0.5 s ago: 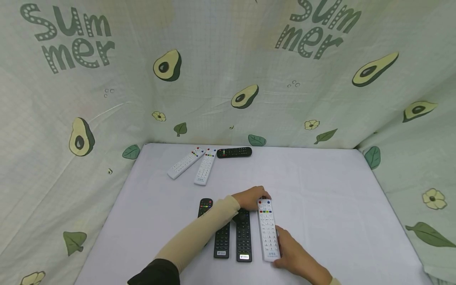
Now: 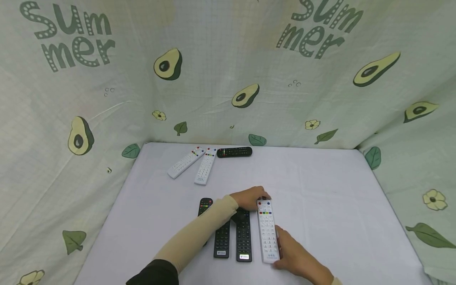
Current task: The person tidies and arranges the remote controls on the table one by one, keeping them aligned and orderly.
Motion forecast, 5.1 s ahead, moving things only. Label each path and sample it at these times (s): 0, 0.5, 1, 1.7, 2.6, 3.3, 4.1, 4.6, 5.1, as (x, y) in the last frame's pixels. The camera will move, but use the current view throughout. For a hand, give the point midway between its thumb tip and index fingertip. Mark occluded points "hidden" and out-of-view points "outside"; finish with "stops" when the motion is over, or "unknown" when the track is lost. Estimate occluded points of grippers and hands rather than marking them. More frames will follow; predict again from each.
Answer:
rounded black remote control: (234, 152) (234, 152) (234, 152) (234, 152) (235, 152) (241, 154) (246, 157) (251, 163) (261, 174)
left hand: (266, 207) (249, 179) (230, 165) (225, 160) (225, 158) (228, 157) (231, 158) (236, 162) (245, 170)
right hand: (277, 249) (284, 227) (279, 197) (262, 171) (249, 152) (254, 156) (260, 160) (268, 166) (280, 181)

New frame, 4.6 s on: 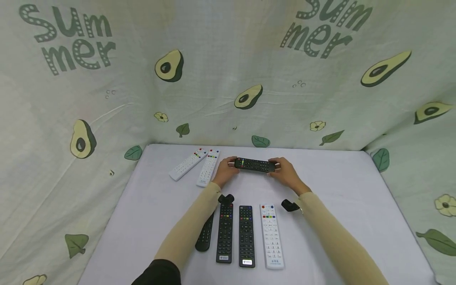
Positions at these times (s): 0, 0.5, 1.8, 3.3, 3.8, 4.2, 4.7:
rounded black remote control: (254, 165) (263, 178) (286, 214) (293, 240) (280, 246) stops
left hand: (239, 164) (248, 172) (278, 195) (293, 214) (289, 205) (268, 186) (241, 177)
right hand: (272, 168) (284, 184) (304, 230) (303, 250) (307, 238) (300, 213) (281, 194)

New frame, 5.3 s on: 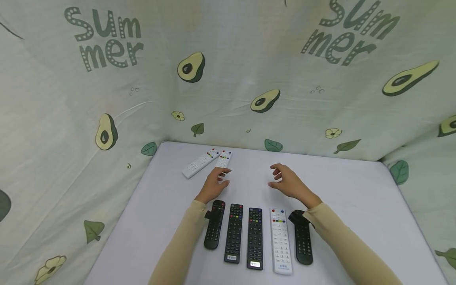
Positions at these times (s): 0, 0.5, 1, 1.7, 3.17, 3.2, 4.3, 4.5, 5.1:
white remote control: (223, 162) (223, 162) (219, 168) (219, 168) (226, 171) (226, 171) (249, 170) (256, 172) (282, 180)
left hand: (231, 178) (218, 180) (213, 183) (212, 183) (217, 184) (217, 184) (239, 185) (247, 187) (273, 195)
right hand: (272, 177) (256, 164) (243, 158) (232, 156) (239, 160) (239, 160) (264, 157) (272, 158) (298, 167)

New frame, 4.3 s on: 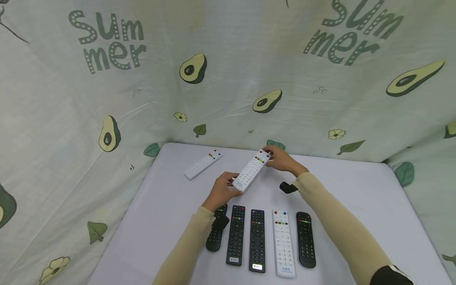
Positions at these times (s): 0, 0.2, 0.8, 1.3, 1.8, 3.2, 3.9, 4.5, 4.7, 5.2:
white remote control: (252, 170) (259, 172) (287, 181) (304, 191) (323, 202) (347, 236) (349, 245) (357, 256) stops
left hand: (242, 185) (250, 187) (276, 196) (292, 205) (310, 216) (342, 253) (340, 254) (297, 204) (278, 193) (237, 182)
right hand: (267, 157) (274, 159) (301, 167) (318, 179) (334, 189) (344, 214) (343, 217) (338, 204) (332, 200) (317, 194)

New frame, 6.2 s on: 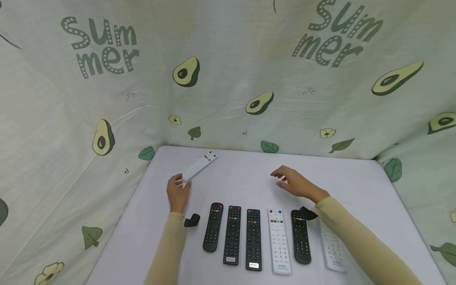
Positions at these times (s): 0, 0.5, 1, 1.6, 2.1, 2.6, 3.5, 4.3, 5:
white remote control: (199, 165) (198, 166) (198, 166) (198, 165) (198, 165) (200, 166) (209, 171) (217, 172) (234, 167)
left hand: (185, 180) (182, 180) (182, 179) (184, 176) (184, 176) (186, 178) (193, 183) (202, 184) (220, 181)
right hand: (277, 181) (257, 171) (242, 166) (238, 163) (232, 162) (228, 161) (225, 162) (235, 164) (252, 157)

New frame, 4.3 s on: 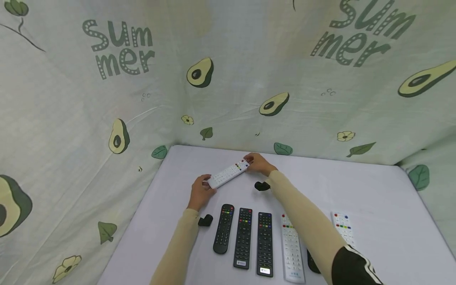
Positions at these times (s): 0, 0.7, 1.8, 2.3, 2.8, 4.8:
white remote control: (229, 173) (247, 169) (288, 190) (308, 202) (325, 214) (381, 244)
left hand: (213, 185) (232, 183) (274, 205) (296, 220) (318, 233) unknown
right hand: (247, 165) (265, 159) (307, 179) (327, 191) (341, 201) (378, 220)

